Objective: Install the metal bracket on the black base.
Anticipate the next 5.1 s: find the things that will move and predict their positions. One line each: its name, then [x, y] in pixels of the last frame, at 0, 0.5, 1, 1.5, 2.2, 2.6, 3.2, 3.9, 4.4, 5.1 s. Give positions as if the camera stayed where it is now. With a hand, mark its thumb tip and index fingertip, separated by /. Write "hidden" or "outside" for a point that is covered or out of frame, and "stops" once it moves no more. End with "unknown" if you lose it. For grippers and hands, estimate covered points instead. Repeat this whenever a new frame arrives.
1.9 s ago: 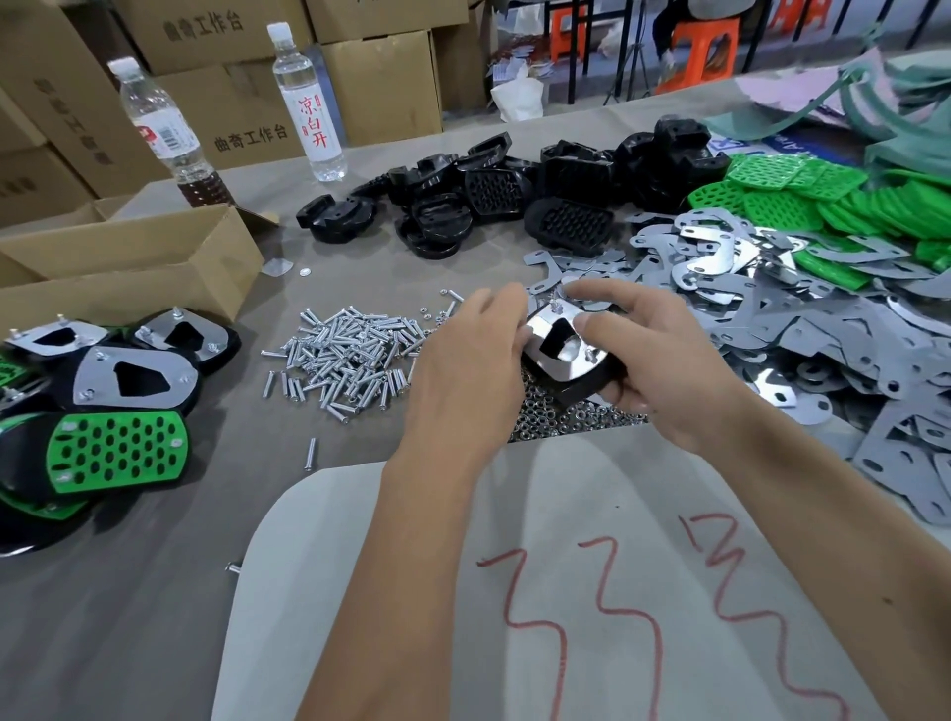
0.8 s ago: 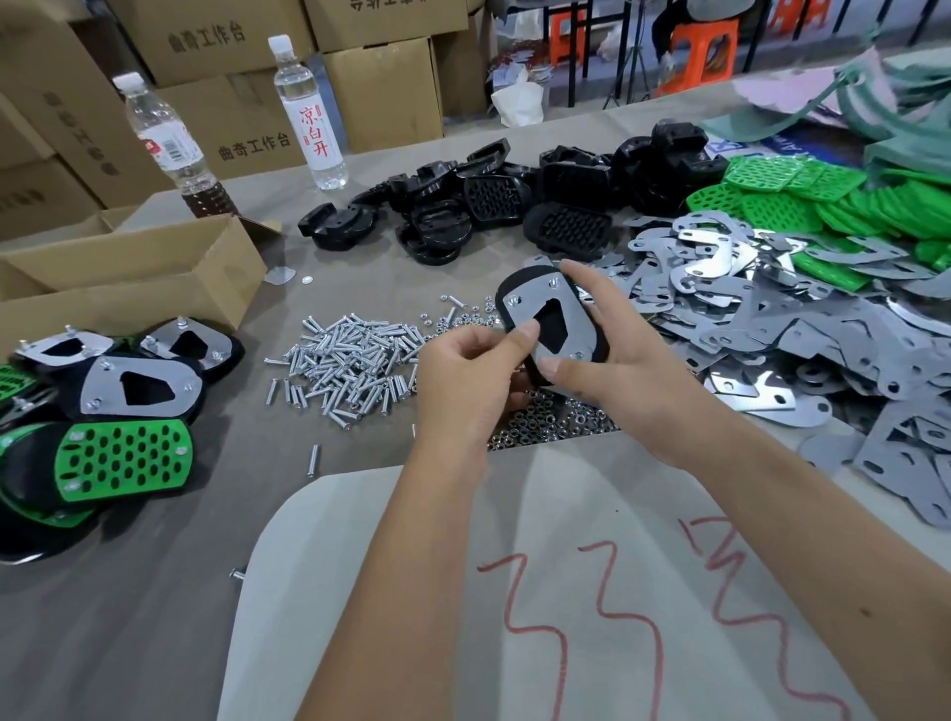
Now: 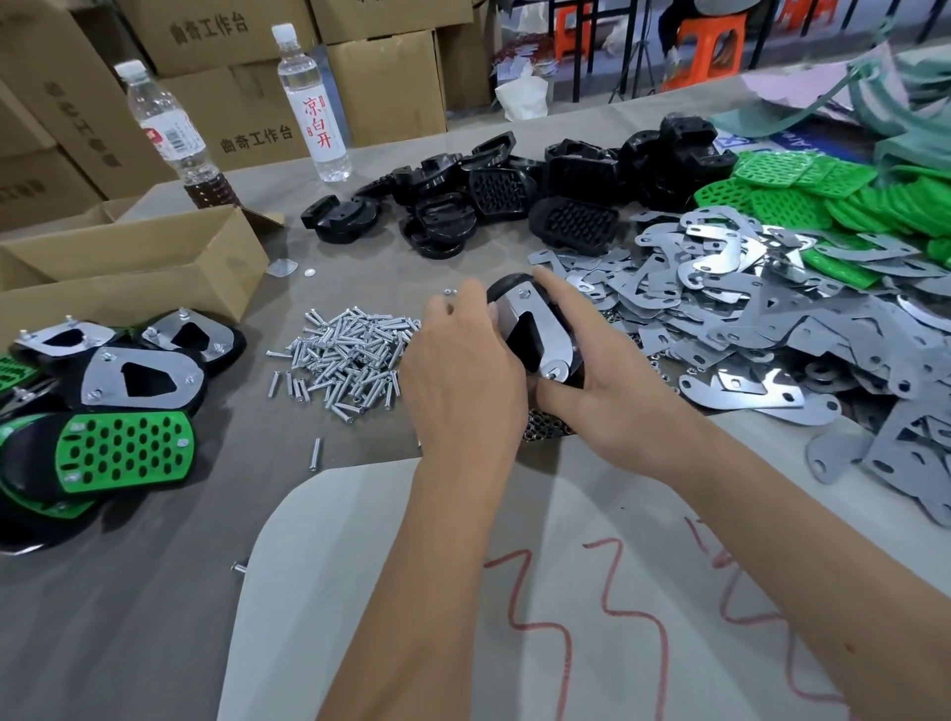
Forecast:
black base with metal bracket: [532, 332] [572, 329] [541, 337] [524, 336] [585, 322] [561, 317] [561, 314] [549, 310] [477, 304] [507, 324]
left hand: [477, 299]/[476, 321] [504, 332]/[506, 339] [480, 315]/[475, 348] [470, 331]/[470, 354] [540, 324]/[524, 341] [522, 319]/[509, 351] [503, 311]/[496, 329] [487, 299]/[488, 336] [487, 313]/[463, 314] [515, 339]/[509, 313]
right hand: [534, 380]/[514, 290] [575, 339]/[552, 300] [541, 360]/[530, 300] [525, 356]/[527, 295] [606, 298]/[603, 301] [583, 299]/[586, 278] [581, 299]/[586, 279] [571, 301]/[593, 283] [543, 343]/[559, 297] [569, 327]/[572, 312]

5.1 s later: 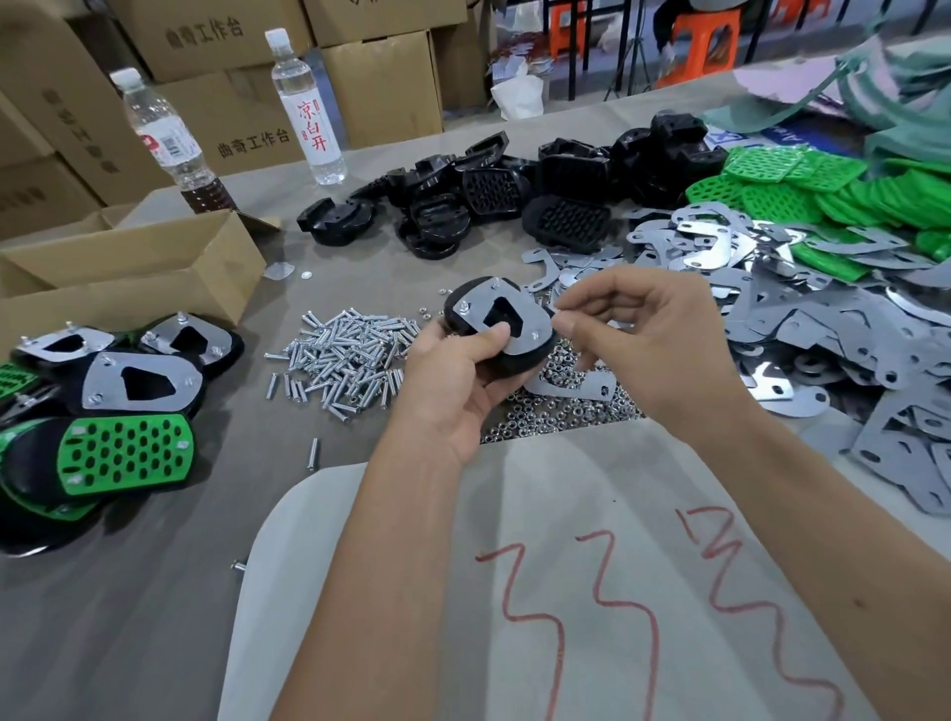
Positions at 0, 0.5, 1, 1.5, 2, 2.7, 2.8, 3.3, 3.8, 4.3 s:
black base with metal bracket: [499, 323] [504, 329] [505, 332] [508, 333] [510, 320] [509, 323] [508, 322] [525, 317] [507, 320] [510, 300]
left hand: [507, 337]/[501, 311] [516, 341]/[509, 317] [519, 345]/[511, 322] [522, 348]/[512, 321] [533, 336]/[510, 301] [532, 333]/[537, 330] [532, 332]/[539, 330] [528, 324]/[549, 325] [527, 335]/[536, 330] [547, 334]/[504, 298]
right hand: [559, 324]/[561, 309] [542, 346]/[540, 340] [543, 352]/[543, 353] [542, 361]/[538, 347] [549, 344]/[537, 334] [560, 304]/[553, 296] [558, 305]/[551, 297] [587, 266]/[575, 274] [569, 288]/[568, 285] [588, 291]/[592, 293]

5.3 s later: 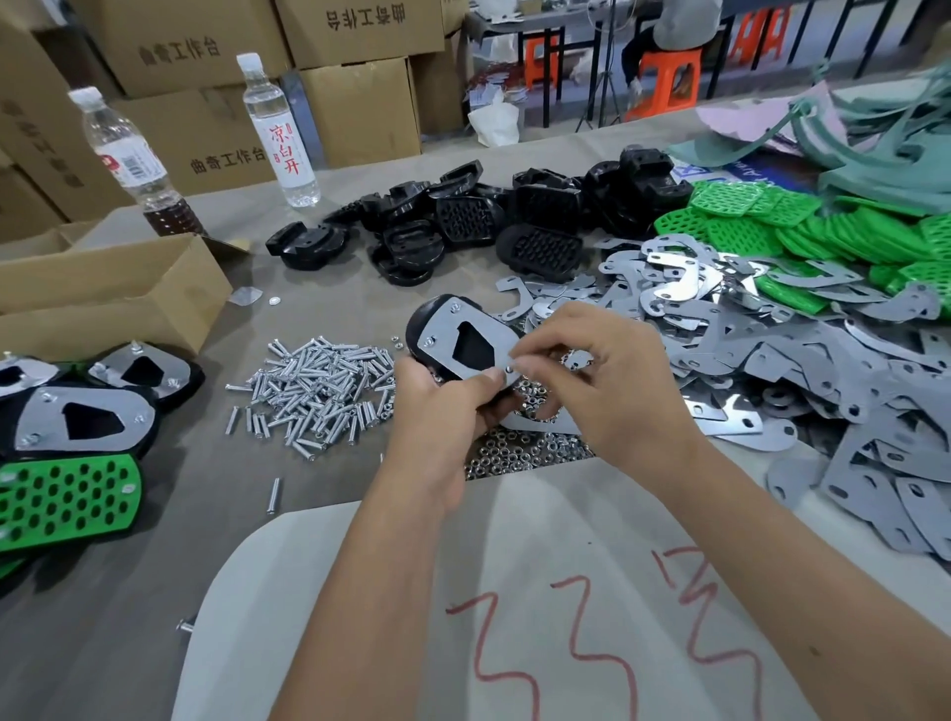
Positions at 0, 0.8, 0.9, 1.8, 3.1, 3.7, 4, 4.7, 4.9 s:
black base with metal bracket: [465, 345] [489, 332] [491, 333] [460, 336] [473, 344] stops
left hand: [503, 373]/[478, 345] [519, 392]/[479, 310] [520, 388]/[481, 312] [492, 372]/[458, 335] [504, 378]/[474, 347] [508, 379]/[480, 347] [510, 380]/[479, 352] [510, 381]/[477, 343] [508, 377]/[478, 341]
right hand: [523, 362]/[517, 362] [520, 352]/[551, 387] [520, 351]/[553, 387] [560, 371]/[554, 355] [517, 376]/[509, 373] [516, 381]/[512, 378] [518, 379]/[514, 376] stops

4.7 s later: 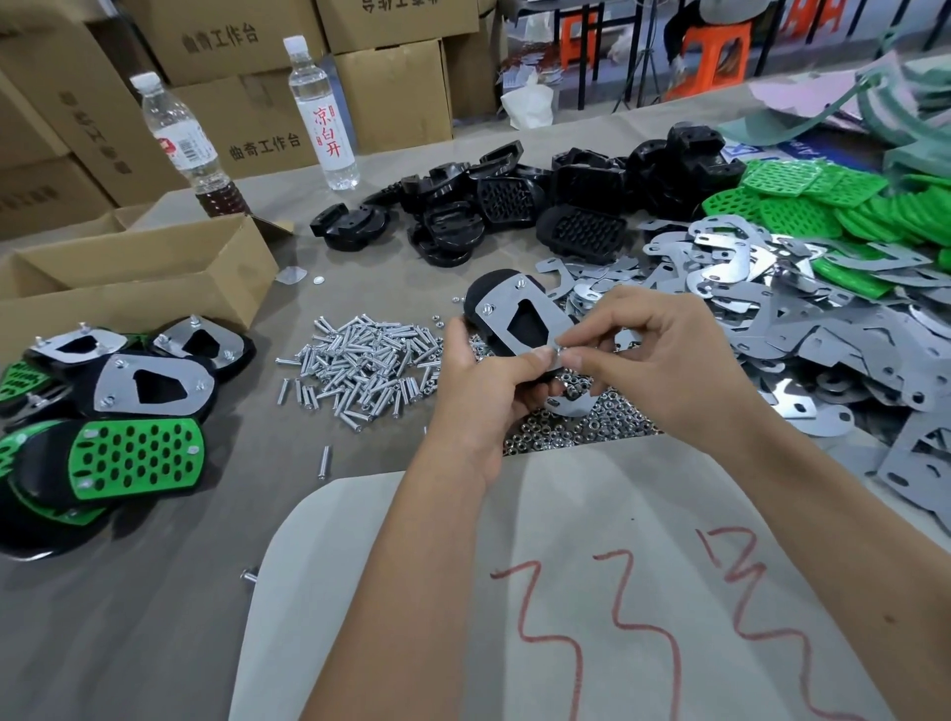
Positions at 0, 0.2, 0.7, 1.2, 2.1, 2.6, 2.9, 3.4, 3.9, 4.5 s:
right hand: [562, 358]/[562, 345] [560, 355]/[564, 346] [571, 353]/[562, 346] [564, 371]/[574, 362] [567, 362]/[562, 349] [555, 357]/[557, 341] [557, 360]/[576, 357] [561, 355]/[550, 333] [579, 313]/[581, 384] [571, 352]/[575, 354]

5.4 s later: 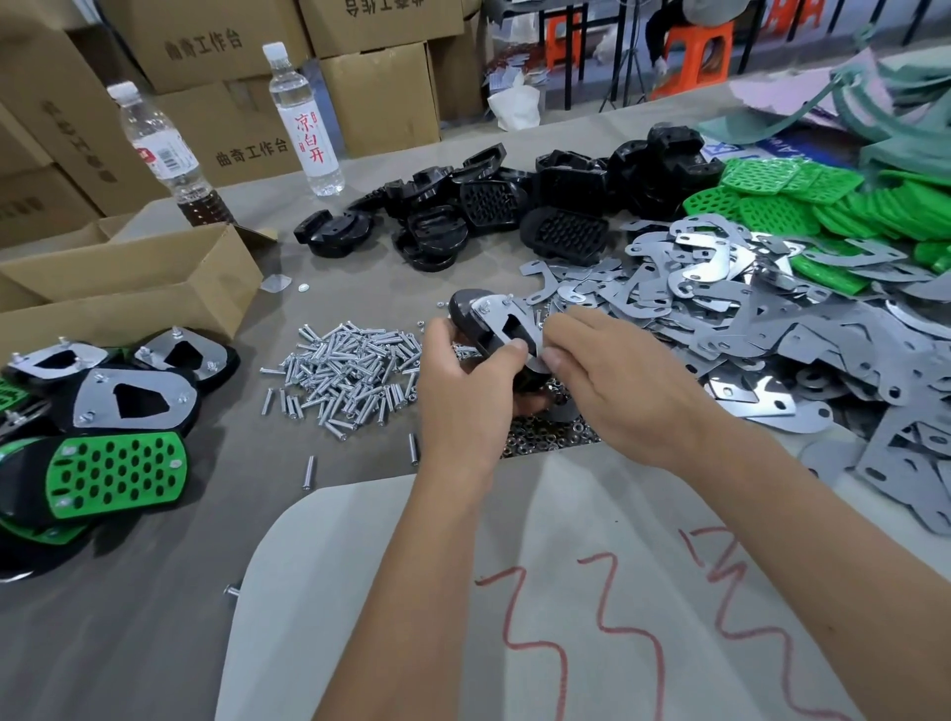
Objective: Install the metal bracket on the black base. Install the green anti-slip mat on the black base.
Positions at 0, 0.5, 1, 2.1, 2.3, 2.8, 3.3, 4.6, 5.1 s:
black base with metal bracket: [501, 333] [521, 317] [506, 318] [496, 325] [495, 330] [498, 331] [489, 328] [150, 362] [152, 367]
left hand: [522, 346]/[500, 330] [559, 351]/[531, 310] [555, 350]/[522, 315] [535, 352]/[523, 324] [534, 356]/[522, 331] [527, 354]/[514, 331] [510, 350]/[506, 324] unknown
right hand: [553, 348]/[566, 368] [577, 304]/[607, 365] [565, 322]/[579, 347] [558, 335]/[565, 350] [554, 341]/[561, 356] [547, 341]/[569, 365] [538, 351]/[546, 366] [178, 349]/[158, 336] [433, 290]/[417, 237]

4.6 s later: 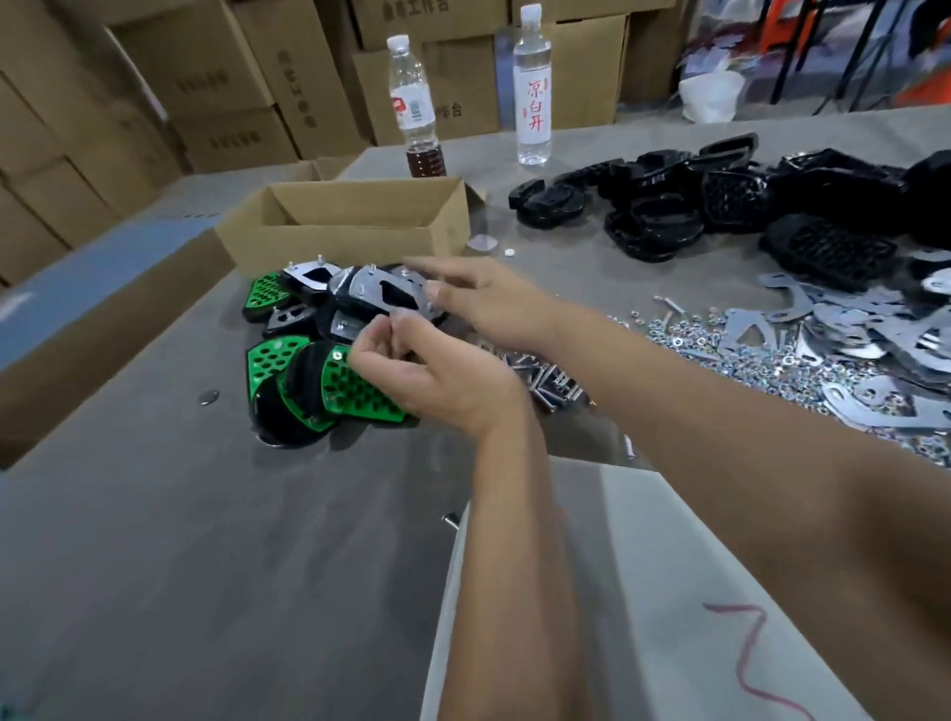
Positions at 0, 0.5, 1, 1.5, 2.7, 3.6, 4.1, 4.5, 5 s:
black plastic base: [658, 220] [649, 229] [748, 297] outside outside [759, 373] [742, 346] [793, 361] [791, 365]
green perforated anti-slip mat: hidden hidden hidden hidden outside [869, 346] [878, 354] [847, 360] [839, 365]
right hand: [430, 288]/[410, 272] [646, 281]/[642, 222] [804, 280]/[778, 260] outside outside [889, 363]/[918, 306] [923, 336]/[917, 318] [860, 357]/[865, 351] [850, 363]/[862, 361]

